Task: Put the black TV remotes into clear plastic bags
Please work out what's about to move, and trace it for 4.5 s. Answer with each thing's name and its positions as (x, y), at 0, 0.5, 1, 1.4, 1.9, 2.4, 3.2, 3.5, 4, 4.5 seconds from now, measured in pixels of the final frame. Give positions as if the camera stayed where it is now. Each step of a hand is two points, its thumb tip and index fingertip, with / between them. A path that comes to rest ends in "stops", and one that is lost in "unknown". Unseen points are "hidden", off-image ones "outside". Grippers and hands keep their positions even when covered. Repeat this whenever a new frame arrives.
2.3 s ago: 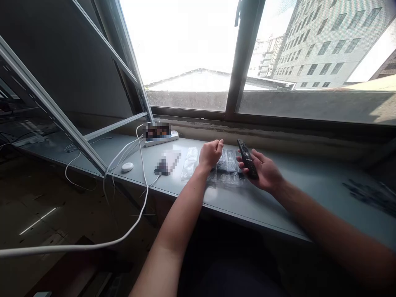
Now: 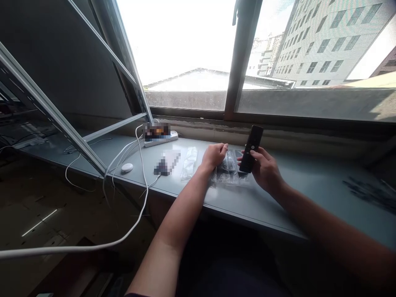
black TV remote: (251, 149) (250, 154) (248, 156) (246, 154) (245, 155) (245, 158) (249, 154) (261, 163) (263, 166) (259, 159)
right hand: (249, 151)/(250, 150) (252, 149)/(244, 148) (246, 149)/(241, 151) (249, 151)/(242, 152) (242, 155)/(242, 152) (239, 159)/(243, 154) (247, 149)/(245, 146) (257, 156)/(255, 146) (256, 158)/(257, 158) (244, 165)/(239, 161)

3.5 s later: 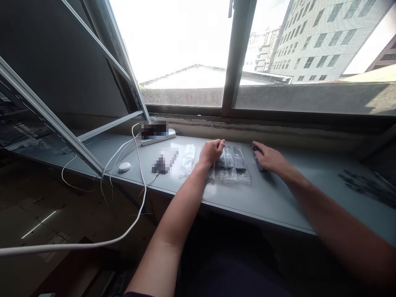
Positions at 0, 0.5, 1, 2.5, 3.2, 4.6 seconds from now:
black TV remote: (239, 161) (239, 161) (239, 161) (244, 165) (243, 164) (249, 172)
clear plastic bag: (241, 166) (241, 166) (241, 166) (247, 169) (242, 165) (236, 156)
left hand: (225, 140)/(225, 149) (225, 139)/(224, 150) (225, 140)/(224, 150) (233, 141)/(229, 152) stops
right hand: (255, 152)/(253, 142) (254, 154)/(255, 154) (242, 161)/(237, 157) (236, 158)/(235, 159) stops

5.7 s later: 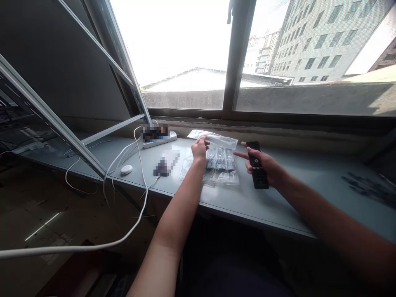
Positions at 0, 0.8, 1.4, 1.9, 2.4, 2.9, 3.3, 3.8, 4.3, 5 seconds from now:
black TV remote: (257, 165) (254, 169) (254, 168) (255, 166) (256, 166) (254, 168) (253, 168) (254, 169) (252, 177) (253, 173)
clear plastic bag: (213, 139) (218, 144) (220, 144) (221, 140) (216, 138) (219, 139) (217, 142) (224, 149) (219, 158) (225, 170)
left hand: (206, 133)/(207, 137) (203, 134)/(205, 135) (201, 135)/(204, 137) (218, 144)/(215, 138) (212, 139)/(205, 132) (204, 130)/(210, 133) (209, 137)/(206, 135) (218, 139)/(218, 136) (209, 137)/(207, 135) (223, 140)/(222, 140)
right hand: (247, 149)/(241, 145) (240, 154)/(232, 153) (241, 153)/(233, 153) (243, 151)/(236, 150) (247, 148)/(243, 144) (243, 151)/(236, 149) (243, 150)/(236, 146) (244, 149)/(234, 151) (236, 162)/(226, 171) (237, 158)/(227, 163)

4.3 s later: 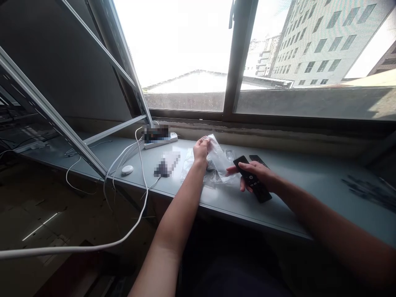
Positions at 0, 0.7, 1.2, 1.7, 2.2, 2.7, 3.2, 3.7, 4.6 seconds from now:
black TV remote: (252, 178) (253, 175) (262, 167) (265, 166) (261, 169) (258, 170) (254, 167) (249, 161) (250, 154)
clear plastic bag: (220, 159) (225, 171) (236, 165) (244, 162) (229, 160) (190, 168) stops
left hand: (210, 139)/(207, 137) (224, 142)/(223, 141) (219, 138)/(218, 140) (223, 140)/(222, 144) (226, 144)/(217, 135) (203, 151)/(195, 141) (254, 147)/(251, 142) (224, 139)/(227, 142) (226, 144)/(227, 148)
right hand: (236, 163)/(226, 173) (238, 159)/(227, 164) (245, 151)/(239, 158) (247, 150)/(243, 156) (247, 150)/(239, 157) (255, 144)/(240, 157) (254, 148)/(242, 156) (252, 151)/(241, 152) (252, 150)/(242, 150)

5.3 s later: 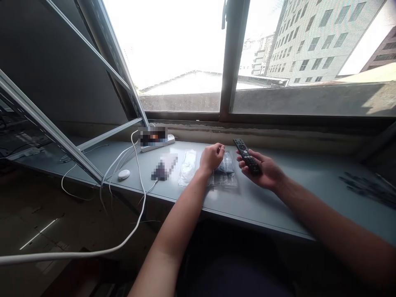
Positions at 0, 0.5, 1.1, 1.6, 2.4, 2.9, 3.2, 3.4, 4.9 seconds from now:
black TV remote: (247, 157) (245, 157) (246, 161) (247, 160) (249, 161) (247, 161) (252, 159) (248, 160) (251, 172)
right hand: (248, 152)/(240, 150) (248, 152)/(241, 150) (246, 153)/(241, 149) (249, 151)/(240, 148) (248, 152)/(239, 151) (248, 154)/(238, 153) (248, 152)/(239, 152) (246, 154)/(239, 153) (241, 164)/(243, 162)

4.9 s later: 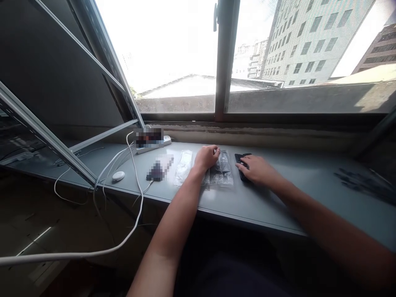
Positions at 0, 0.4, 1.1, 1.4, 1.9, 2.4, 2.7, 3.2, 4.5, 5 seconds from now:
black TV remote: (243, 168) (241, 159) stops
black TV remote: (225, 164) (225, 164) (225, 164) (224, 164) (230, 156) (217, 157) (232, 161) (234, 166) stops
clear plastic bag: (226, 168) (226, 168) (226, 168) (225, 168) (231, 157) (220, 160) (235, 168) (237, 172) (234, 169) (233, 167)
right hand: (237, 164)/(239, 162) (232, 169)/(233, 160) (227, 170)/(226, 159) (229, 173)/(223, 170) (239, 155)/(236, 156) (231, 163)/(228, 163) (233, 154)/(227, 157) (227, 164)/(228, 167) stops

